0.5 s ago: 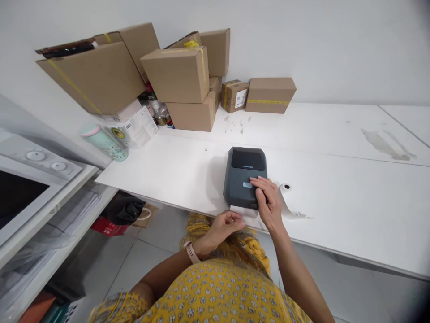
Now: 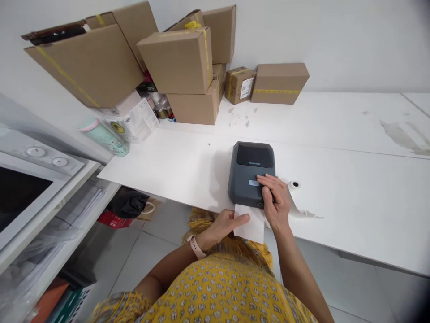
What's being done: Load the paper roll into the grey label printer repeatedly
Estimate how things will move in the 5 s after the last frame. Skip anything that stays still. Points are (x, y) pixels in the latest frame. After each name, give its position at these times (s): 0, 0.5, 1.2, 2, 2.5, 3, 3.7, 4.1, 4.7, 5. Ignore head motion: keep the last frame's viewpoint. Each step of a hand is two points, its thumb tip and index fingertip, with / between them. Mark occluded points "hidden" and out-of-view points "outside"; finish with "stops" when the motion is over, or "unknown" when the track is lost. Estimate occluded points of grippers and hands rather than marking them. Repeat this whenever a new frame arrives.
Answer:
grey label printer: (252, 174) (251, 174) (252, 174) (253, 175) (253, 176) (255, 174) (254, 154) (255, 155) (257, 153) (254, 150)
left hand: (250, 215)/(244, 226) (253, 216)/(240, 229) (244, 198)/(228, 173) (226, 191)/(228, 175) (226, 190)/(228, 175) (221, 186)/(228, 172) (238, 152)/(233, 145) (242, 157)/(236, 143) (240, 158)/(235, 138) (238, 157)/(234, 138)
right hand: (265, 189)/(257, 182) (266, 190)/(254, 184) (259, 199)/(265, 182) (290, 195)/(276, 181) (286, 193)/(276, 179) (292, 192)/(281, 175) (301, 83)/(277, 92) (302, 98)/(291, 95) (242, 175)/(239, 162) (252, 177)/(240, 153)

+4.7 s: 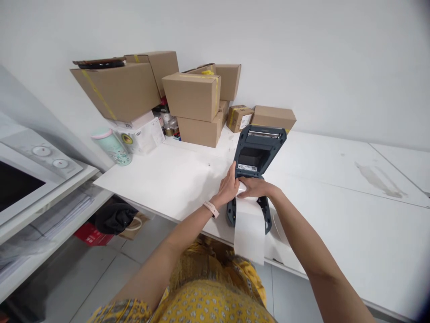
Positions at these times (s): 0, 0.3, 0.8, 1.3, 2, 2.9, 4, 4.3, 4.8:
wide white label roll: (246, 188) (250, 188) (285, 183) (276, 186) stops
small white paper roll: (286, 214) (286, 214) (287, 215) (288, 216) (270, 207) (246, 195) (240, 195) stops
right hand: (240, 196)/(237, 184) (250, 199)/(239, 176) (277, 182)/(282, 169) (293, 213)/(288, 205) unknown

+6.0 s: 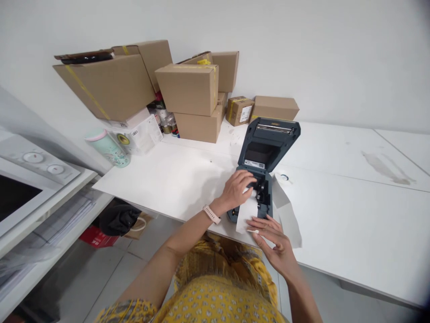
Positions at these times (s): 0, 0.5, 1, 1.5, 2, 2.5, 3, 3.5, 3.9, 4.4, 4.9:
grey label printer: (258, 174) (258, 174) (260, 174) (258, 174) (257, 175) (254, 196) (254, 194) (255, 199) (257, 203) (253, 197) (259, 191)
small white paper roll: (251, 193) (250, 194) (251, 194) (251, 194) (252, 197) hidden hidden hidden hidden hidden (257, 205)
left hand: (250, 187)/(255, 181) (245, 208)/(256, 207) (245, 208)/(256, 208) (248, 211)/(256, 211) (250, 249)/(256, 235) (246, 237)/(252, 239) (246, 236)/(247, 210) (238, 226)/(239, 239) (258, 233)/(251, 240) (230, 222)/(235, 235) unknown
right hand: (252, 235)/(247, 231) (264, 227)/(256, 222) (258, 184)/(258, 175) (258, 185)/(256, 176) (321, 110)/(301, 110) (271, 224)/(262, 207) (271, 228)/(260, 212) (273, 227)/(260, 213) (273, 226)/(259, 213) (253, 211)/(251, 205) (275, 224)/(266, 206)

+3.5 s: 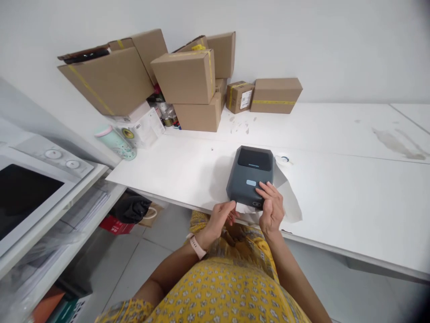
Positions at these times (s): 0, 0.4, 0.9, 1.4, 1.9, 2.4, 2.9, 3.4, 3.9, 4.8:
grey label printer: (251, 178) (252, 181) (250, 176) (256, 172) (258, 174) (256, 167) (254, 160) stops
small white paper roll: hidden hidden hidden (243, 173) (243, 173) (243, 173) (243, 173) (243, 173) (253, 177) (302, 184)
left hand: (236, 204)/(238, 216) (255, 209)/(249, 216) (228, 200)/(234, 212) unknown
right hand: (269, 202)/(256, 190) (269, 201)/(256, 191) (250, 189)/(248, 184) (272, 201)/(263, 186) (266, 191)/(285, 176) (276, 141)/(280, 118) (279, 92)/(273, 94) (278, 140)/(270, 138) (247, 178)/(243, 176) (299, 188)/(306, 177)

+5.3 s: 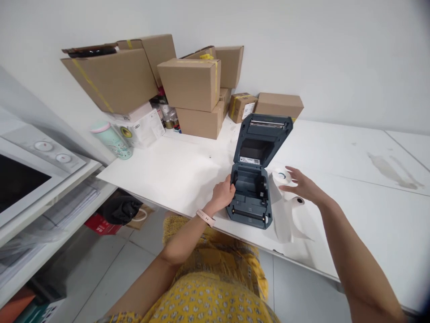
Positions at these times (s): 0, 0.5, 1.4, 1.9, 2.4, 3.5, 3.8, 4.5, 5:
grey label printer: (255, 171) (253, 172) (252, 170) (254, 168) (254, 169) (253, 170) (252, 181) (252, 191) (251, 188)
wide white label roll: (282, 180) (296, 176) (246, 183) (248, 184) (248, 184) (248, 184) (248, 184) hidden hidden
left hand: (231, 185)/(231, 175) (231, 185)/(230, 176) (231, 185)/(230, 175) (232, 185)/(231, 175) (232, 185)/(232, 175) (236, 101)/(245, 104) (238, 132)/(258, 140) (238, 206)/(252, 201) (240, 209)/(250, 203)
right hand: (279, 186)/(283, 168) (291, 175)/(289, 165) (243, 199)/(238, 187) (240, 219)/(236, 202) (236, 220)/(234, 205) (239, 237)/(236, 219) (240, 244)/(236, 227) (264, 224)/(258, 214) (238, 211)/(225, 193)

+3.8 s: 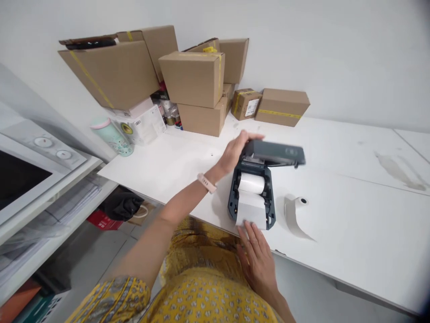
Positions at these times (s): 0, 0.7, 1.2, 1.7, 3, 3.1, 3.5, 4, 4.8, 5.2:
grey label printer: (257, 181) (255, 191) (254, 188) (253, 192) stops
left hand: (244, 130)/(264, 139) (242, 206)/(256, 202) (243, 210)/(253, 203) (241, 211)/(256, 203) (231, 216)/(229, 226) (232, 209)/(230, 202) (247, 201)/(233, 180) (236, 222)/(230, 221) (242, 228)/(232, 236) (241, 227)/(231, 235)
right hand: (242, 244)/(239, 228) (269, 227)/(264, 216) (243, 212)/(229, 194) (268, 180)/(255, 168) (255, 197)/(254, 173) (254, 197)/(256, 172) (254, 195)/(261, 170) (266, 201)/(268, 183) (254, 214)/(256, 200) (253, 208)/(253, 205)

